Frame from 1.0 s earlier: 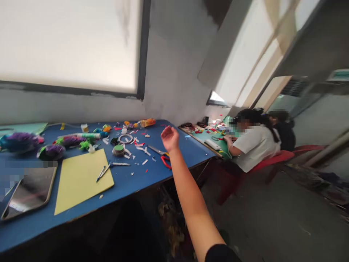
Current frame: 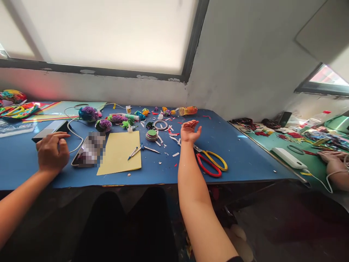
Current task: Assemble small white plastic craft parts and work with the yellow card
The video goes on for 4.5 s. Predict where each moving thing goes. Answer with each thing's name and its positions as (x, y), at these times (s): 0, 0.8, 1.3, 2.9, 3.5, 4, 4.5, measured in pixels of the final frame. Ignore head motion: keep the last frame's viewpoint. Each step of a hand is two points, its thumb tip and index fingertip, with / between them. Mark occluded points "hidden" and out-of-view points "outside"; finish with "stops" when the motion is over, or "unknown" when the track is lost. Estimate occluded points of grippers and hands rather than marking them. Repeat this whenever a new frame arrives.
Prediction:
left hand: (69, 137)/(72, 134) (179, 181)/(193, 166) (186, 178)/(189, 175) (137, 214)/(140, 212) (188, 166)/(190, 165) stops

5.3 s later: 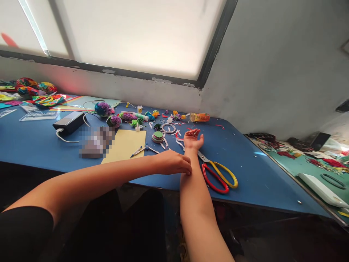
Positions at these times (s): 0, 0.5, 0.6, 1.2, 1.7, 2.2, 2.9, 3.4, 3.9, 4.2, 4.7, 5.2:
left hand: (188, 174)/(191, 172) (188, 174)/(189, 171) (188, 174)/(189, 171) (125, 125)/(127, 122) (95, 116)/(94, 115) (100, 118)/(99, 118) (96, 117)/(96, 118) (99, 119)/(98, 118) (100, 120)/(99, 119) stops
right hand: (202, 130)/(198, 127) (200, 129)/(197, 127) (200, 129)/(197, 127) (199, 129)/(195, 127) (193, 127)/(190, 126) (179, 127)/(178, 127) (172, 127)/(171, 128) (169, 128)/(168, 130) (167, 130)/(167, 131) stops

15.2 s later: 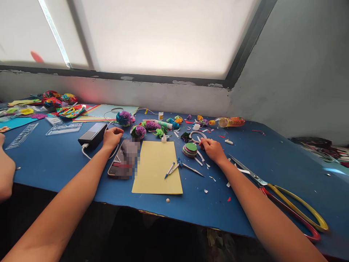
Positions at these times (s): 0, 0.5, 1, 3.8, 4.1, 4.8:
metal drawing compass with blue hinge: (179, 165) (179, 165) (179, 165) (171, 167) (172, 166) (187, 150)
right hand: (199, 139)/(199, 139) (199, 135)/(200, 130) (183, 148)/(182, 144) (165, 171)/(163, 162) (167, 169)/(164, 160) (183, 151)/(184, 146)

